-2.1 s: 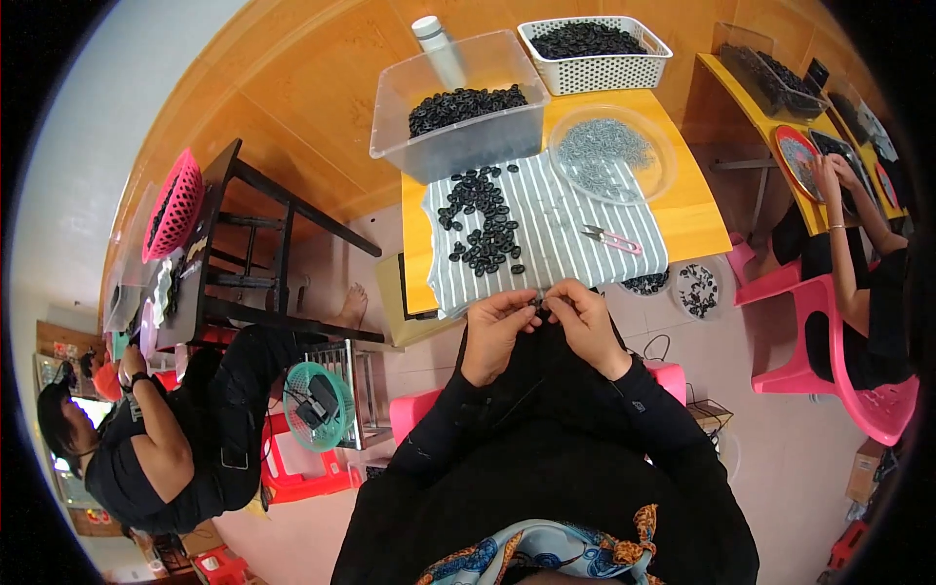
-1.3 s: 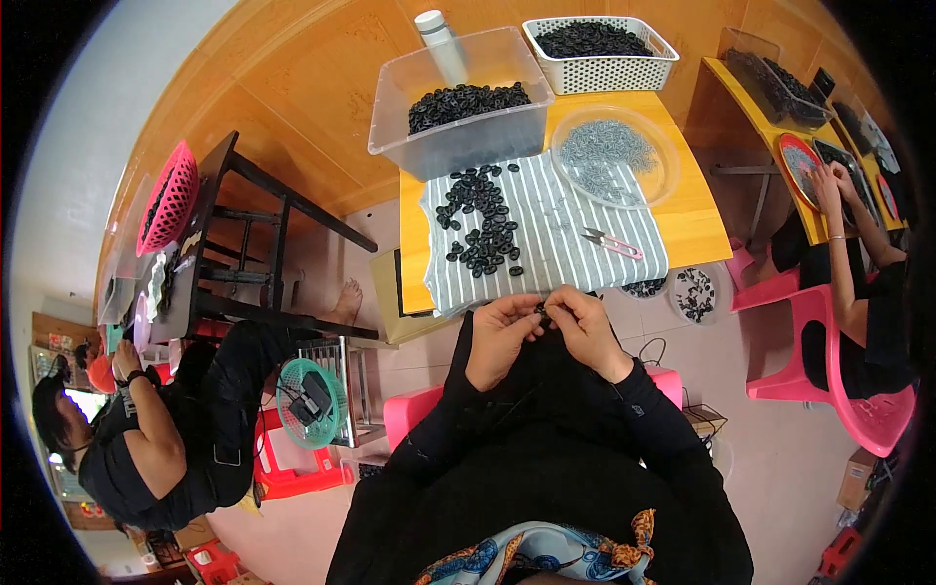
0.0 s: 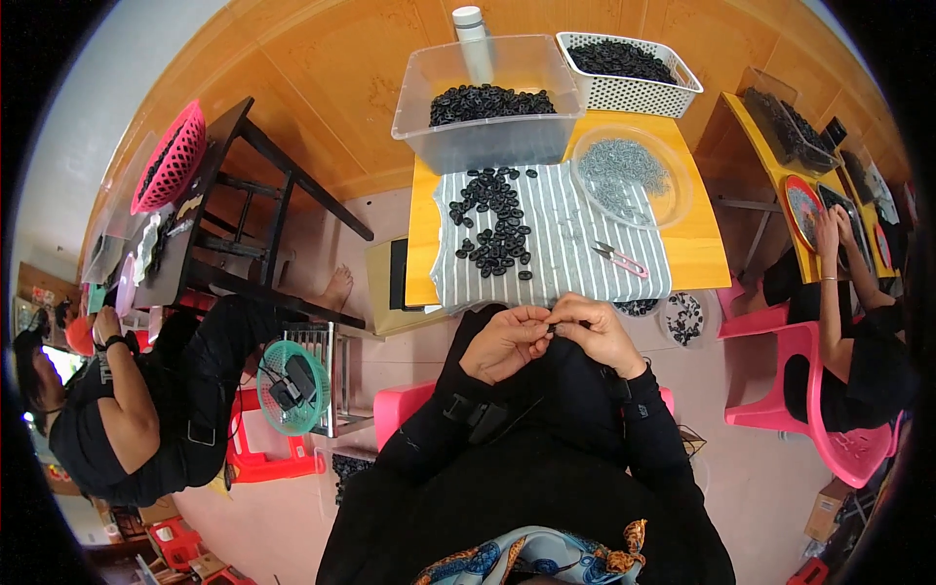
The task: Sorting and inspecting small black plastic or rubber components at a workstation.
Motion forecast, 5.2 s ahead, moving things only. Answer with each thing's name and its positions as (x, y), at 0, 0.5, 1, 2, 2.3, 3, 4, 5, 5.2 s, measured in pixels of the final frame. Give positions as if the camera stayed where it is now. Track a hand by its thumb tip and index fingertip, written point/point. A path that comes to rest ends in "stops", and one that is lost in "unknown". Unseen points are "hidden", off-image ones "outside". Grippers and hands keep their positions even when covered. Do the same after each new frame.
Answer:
black oval plastic piece: (550, 328) (551, 320) (544, 318) (516, 319) (532, 318) (543, 323) (545, 320) (658, 88) hidden
black oval plastic piece: (525, 275) (525, 275) (525, 275) (543, 288) (549, 292) (547, 311) (544, 318) (657, 87) hidden
left hand: (541, 325)/(546, 316) (541, 319)/(548, 313) (536, 323)/(542, 315) (506, 324)/(509, 311) (528, 323)/(528, 293) (539, 331)/(545, 307) (539, 330)/(544, 310) (540, 330)/(545, 312) (527, 326)/(532, 317)
right hand: (558, 329)/(549, 324) (559, 327)/(557, 329) (556, 318)/(555, 323) (538, 290)/(537, 287) (552, 288)/(552, 291) (554, 309)/(551, 308) (548, 332)/(548, 312) (666, 101)/(664, 92) (625, 140)/(619, 136)

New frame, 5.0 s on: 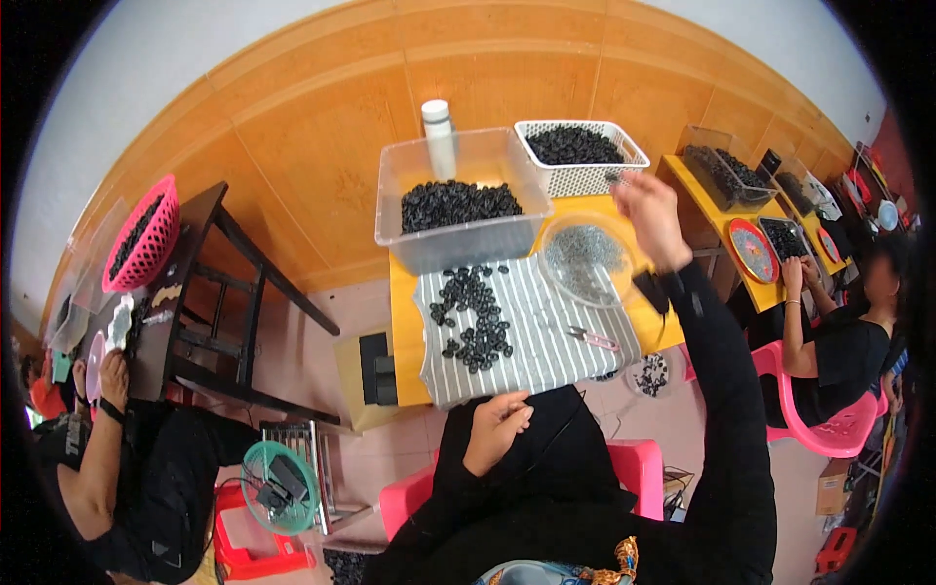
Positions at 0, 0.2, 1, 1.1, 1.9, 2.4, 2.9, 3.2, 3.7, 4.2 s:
black oval plastic piece: hidden hidden hidden hidden (512, 397) (515, 402) (505, 382) (504, 372) (489, 348) hidden
right hand: (621, 188)/(619, 180) (587, 230)/(581, 227) (518, 354)/(511, 340) (533, 348)/(528, 339) (525, 401)/(520, 398) (552, 358)/(549, 354) (546, 350)/(547, 349) (552, 355)/(549, 353) (541, 325)/(540, 321) (409, 208)/(404, 202)

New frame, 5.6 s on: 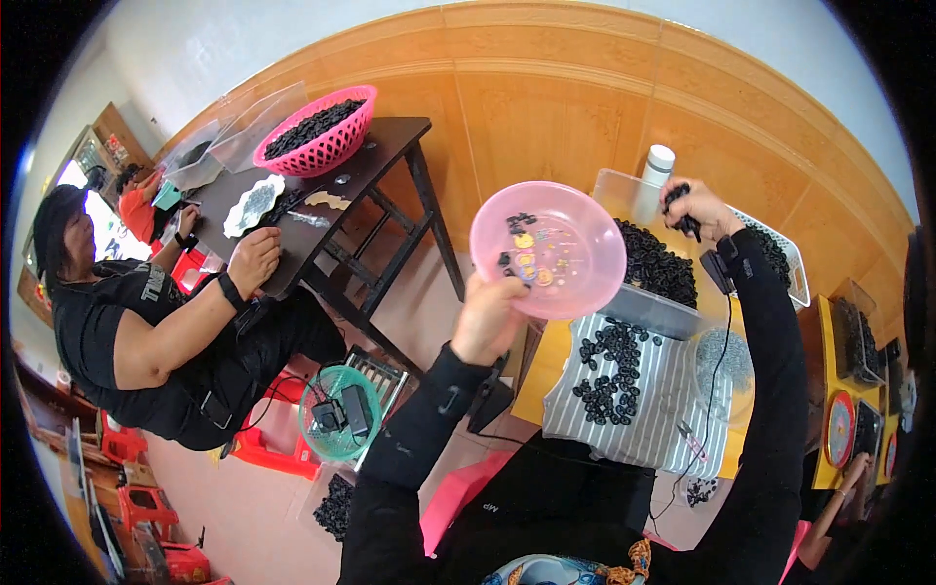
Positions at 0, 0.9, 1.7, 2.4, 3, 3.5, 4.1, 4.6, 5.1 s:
pink plastic bowl: (547, 249) (526, 269) (547, 272) (483, 292) (286, 264) (271, 259) (262, 265) stops
handful of black plastic pieces: (682, 212) (525, 277) (550, 280) hidden hidden hidden hidden hidden hidden
handful of black plastic pieces: hidden hidden (618, 216) (491, 287) (293, 270) (266, 259) hidden hidden hidden
left hand: (525, 285)/(524, 238) (496, 304)/(492, 266) (527, 296)/(529, 263) (444, 291)/(465, 269) (249, 292)/(260, 275) (230, 270)/(240, 260) (419, 321)/(432, 301) (595, 444)/(601, 439) (593, 449)/(600, 446)
right hand: (670, 218)/(666, 200) (638, 316)/(618, 264) (622, 240)/(610, 220) (640, 286)/(640, 260) (648, 307)/(644, 305) (665, 255)/(663, 227) (639, 440)/(636, 420) (627, 424)/(629, 425) (630, 432)/(631, 427)

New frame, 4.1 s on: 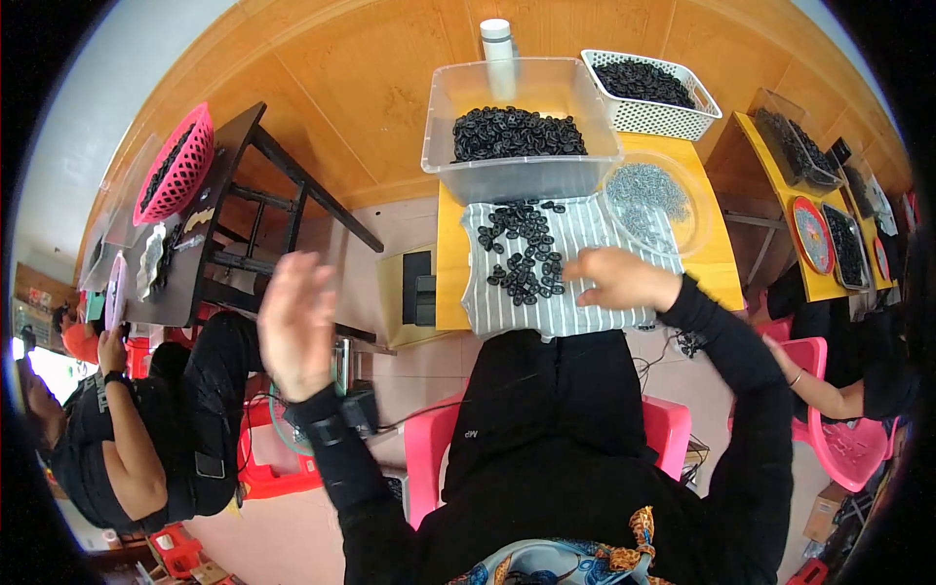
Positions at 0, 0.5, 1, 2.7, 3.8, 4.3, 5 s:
black oval plastic piece: hidden hidden (559, 301) (566, 326) (557, 327) stops
left hand: (287, 278)/(297, 254) (539, 328)/(545, 321) (541, 334)/(548, 328) (563, 321)/(568, 313) (550, 328)/(557, 318) stops
right hand: (581, 306)/(569, 286) (567, 295)/(569, 295) (572, 302)/(571, 296) (571, 320)/(574, 324) (620, 250)/(622, 248) (618, 270)/(616, 266) (613, 267)/(606, 260)

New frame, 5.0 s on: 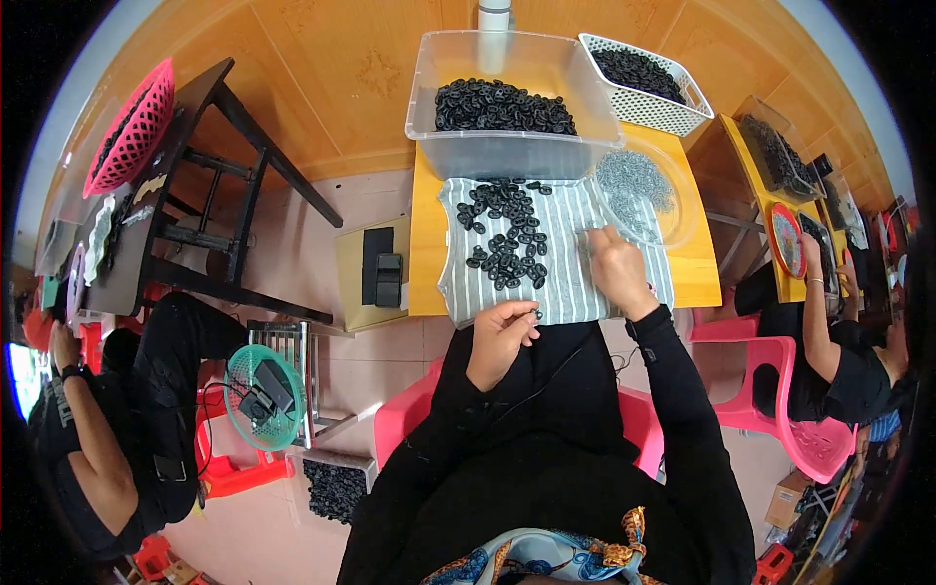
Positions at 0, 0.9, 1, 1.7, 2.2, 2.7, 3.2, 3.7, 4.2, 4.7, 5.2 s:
black oval plastic piece: hidden (539, 282) (539, 282) (539, 282) (542, 289) (545, 296) (548, 303) (545, 304) stops
right hand: (598, 254)/(591, 247) (546, 305)/(544, 309) (547, 304)/(545, 309) (562, 289)/(555, 285) (553, 292)/(552, 287) (579, 289)/(584, 292) (556, 299)/(551, 298) (553, 301)/(548, 299) (551, 302)/(546, 302) (544, 320)/(540, 304) (548, 322)/(543, 305)

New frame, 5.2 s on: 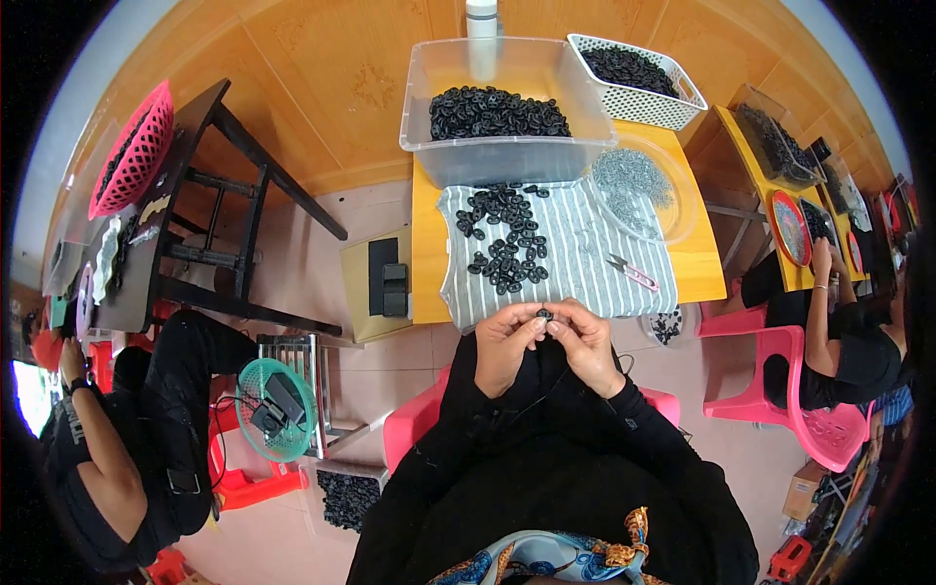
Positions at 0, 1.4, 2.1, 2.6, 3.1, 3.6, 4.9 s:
black oval plastic piece: (544, 314) (551, 317) (552, 321) (574, 311) hidden hidden hidden
black oval plastic piece: (544, 313) (551, 316) (553, 320) (574, 311) hidden hidden hidden
black oval plastic piece: hidden hidden hidden hidden hidden (540, 270) (544, 316)
right hand: (551, 325)/(545, 308) (555, 328)/(555, 307) (557, 328)/(554, 314) (578, 315)/(573, 307) (663, 127)/(658, 123) (549, 278)/(548, 268) (584, 290)/(585, 288)

